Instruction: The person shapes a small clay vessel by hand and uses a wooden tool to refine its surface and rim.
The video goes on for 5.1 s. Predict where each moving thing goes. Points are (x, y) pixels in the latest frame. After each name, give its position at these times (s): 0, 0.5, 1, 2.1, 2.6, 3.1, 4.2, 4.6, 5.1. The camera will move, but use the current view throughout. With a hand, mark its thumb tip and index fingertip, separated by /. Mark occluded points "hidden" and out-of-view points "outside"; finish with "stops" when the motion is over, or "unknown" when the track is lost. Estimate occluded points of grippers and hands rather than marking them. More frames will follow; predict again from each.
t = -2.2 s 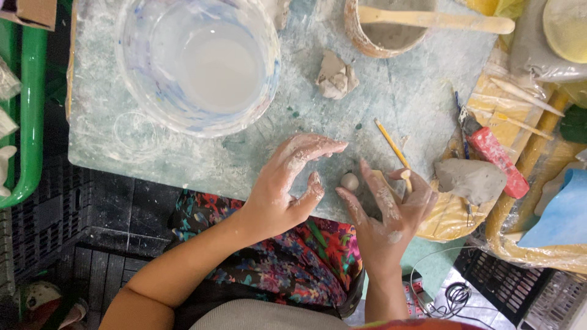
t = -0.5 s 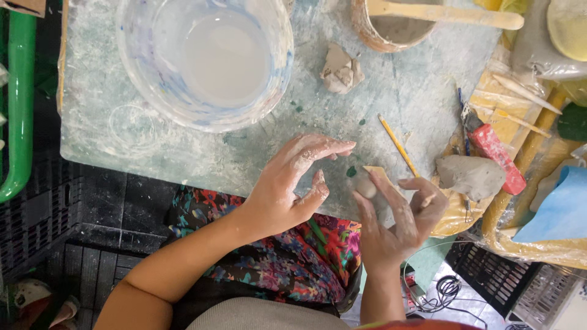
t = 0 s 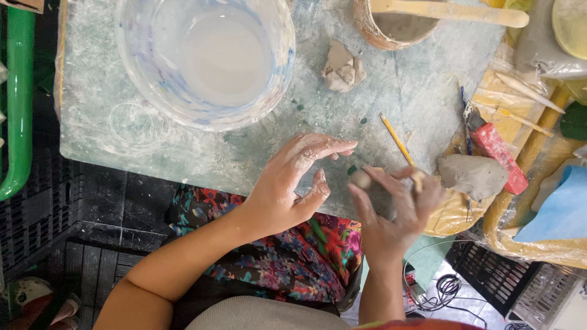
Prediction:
yellow sculpting tool with round paddle tip: (418, 185) (406, 182) (411, 172) (409, 188) (420, 188) (407, 179) (410, 141) (435, 159) (441, 214)
left hand: (326, 180)/(347, 144) (330, 181)/(350, 145) (328, 184)/(348, 147) (326, 183)/(347, 147) (330, 185)/(351, 150) (344, 200)/(357, 168) (346, 193)/(356, 161) (356, 195)/(357, 160) (347, 191)/(356, 169)
right hand: (347, 191)/(372, 172) (340, 192)/(367, 167) (340, 189)/(372, 158) (350, 187)/(368, 169) (349, 191)/(373, 173) (344, 189)/(370, 173) (347, 182)/(380, 161) (424, 169)/(430, 159) (418, 208)/(406, 191)

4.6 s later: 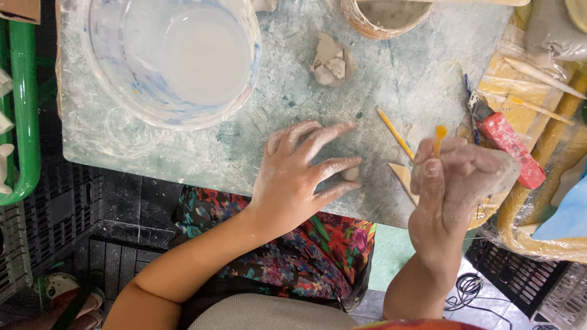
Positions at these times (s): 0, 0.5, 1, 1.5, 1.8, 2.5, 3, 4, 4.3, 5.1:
yellow sculpting tool with round paddle tip: (437, 151) (444, 210) (398, 205) (392, 199) (384, 195) (378, 189) (414, 212) (382, 189) (389, 195) (384, 190)
left hand: (355, 190)/(355, 154) (347, 186)/(355, 163) (345, 185)/(355, 161) (344, 187)/(355, 163) (344, 185)/(356, 161) (344, 185)/(355, 161) (347, 186)/(351, 164) (345, 187)/(347, 163) (345, 187)/(346, 164) (347, 190)/(362, 157)
right hand: (425, 162)/(431, 151) (420, 204)/(409, 186) (382, 197)/(388, 186) (376, 189)/(382, 182) (371, 183)/(376, 179) (361, 173)/(364, 172) (392, 204)/(401, 189) (363, 171)/(369, 172) (368, 176)/(372, 176) (366, 179)/(369, 174)

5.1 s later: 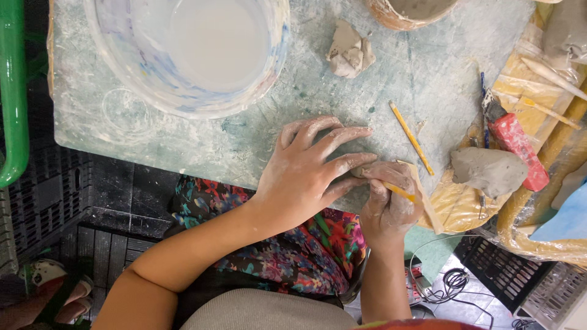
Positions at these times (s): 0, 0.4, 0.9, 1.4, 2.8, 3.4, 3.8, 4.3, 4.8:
yellow sculpting tool with round paddle tip: (393, 188) (415, 200) (403, 197) (395, 192) (415, 197) (402, 195) (396, 189) (391, 180) (404, 175)
left hand: (353, 186)/(371, 153) (350, 182)/(368, 156) (352, 183)/(366, 156) (351, 183)/(366, 155) (350, 190)/(362, 159) stops
right hand: (374, 176)/(377, 171) (389, 190)/(388, 176) (384, 187)/(394, 179) (374, 173)/(384, 174) (398, 189)/(396, 179) (383, 185)/(391, 178) (377, 173)/(384, 173) (369, 166)/(374, 169) (381, 166)/(380, 168)

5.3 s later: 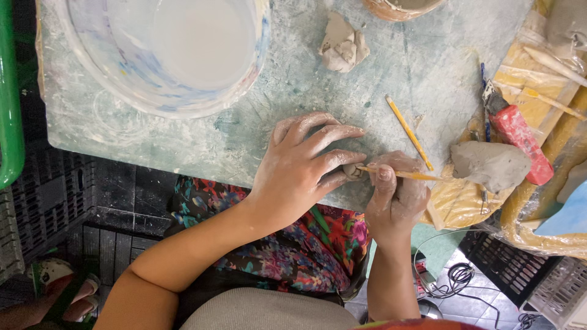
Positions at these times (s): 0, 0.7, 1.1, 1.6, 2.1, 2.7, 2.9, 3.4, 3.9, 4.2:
yellow sculpting tool with round paddle tip: (403, 174) (409, 192) (409, 193) (405, 195) (414, 196) (404, 184) (405, 179) (405, 168) (429, 188) (432, 197)
left hand: (344, 181)/(358, 158) (346, 180)/(367, 144) (348, 176)/(350, 153) (349, 179)/(350, 155) (348, 179)/(348, 154) (342, 177)/(355, 151) stops
right hand: (384, 164)/(383, 165) (397, 186)/(396, 173) (402, 188)/(393, 173) (396, 189)/(388, 176) (405, 186)/(403, 175) (390, 170)/(386, 170) (389, 164)/(384, 166) (397, 159)/(383, 165) (435, 185)/(427, 177) (432, 188)/(429, 185)

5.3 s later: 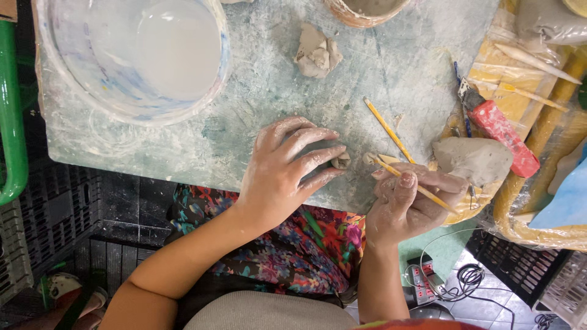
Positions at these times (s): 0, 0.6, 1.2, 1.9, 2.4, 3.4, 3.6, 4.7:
yellow sculpting tool with round paddle tip: (415, 185) (399, 187) (410, 186) (406, 184) (418, 194) (425, 184) (434, 197) (368, 153)
thin yellow pointed sculpting stick: (390, 132) (390, 132) (390, 132) (390, 132) (390, 132) (390, 132) (390, 132) (419, 152)
left hand: (333, 176)/(340, 150) (344, 193)/(356, 172) (334, 168)/(344, 151) (349, 193)/(361, 167) (336, 173)/(338, 154) (315, 109)/(306, 54) (334, 191)/(336, 137) (335, 182)/(340, 155)
right hand: (412, 175)/(420, 176) (404, 190)/(400, 182) (430, 194)/(417, 180) (413, 188)/(409, 178) (424, 197)/(421, 187) (442, 200)/(442, 169) (446, 198)/(446, 184) (415, 165)/(430, 170)

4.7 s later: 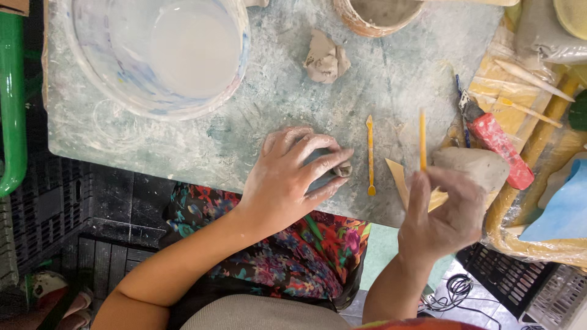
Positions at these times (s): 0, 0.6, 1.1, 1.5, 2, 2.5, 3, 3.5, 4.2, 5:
thin yellow pointed sculpting stick: (423, 156) (402, 203) (413, 208) (424, 180) (413, 204) (399, 213) (391, 206) (398, 210) (378, 209) (400, 224)
left hand: (339, 183)/(346, 157) (344, 184)/(343, 154) (342, 189)/(357, 158) (339, 188)/(353, 152) (344, 184)/(351, 159) (342, 186)/(355, 161) (341, 184)/(358, 159) (337, 185)/(356, 159) (337, 184)/(354, 159) (332, 189)/(347, 163)
right hand: (417, 169)/(432, 174) (424, 212)/(431, 201) (433, 217)/(439, 211) (436, 201)/(450, 191) (434, 219)/(431, 208) (404, 225)/(398, 211) (388, 213)/(396, 203) (402, 229)/(407, 210) (367, 218)/(379, 208) (399, 249)/(396, 224)

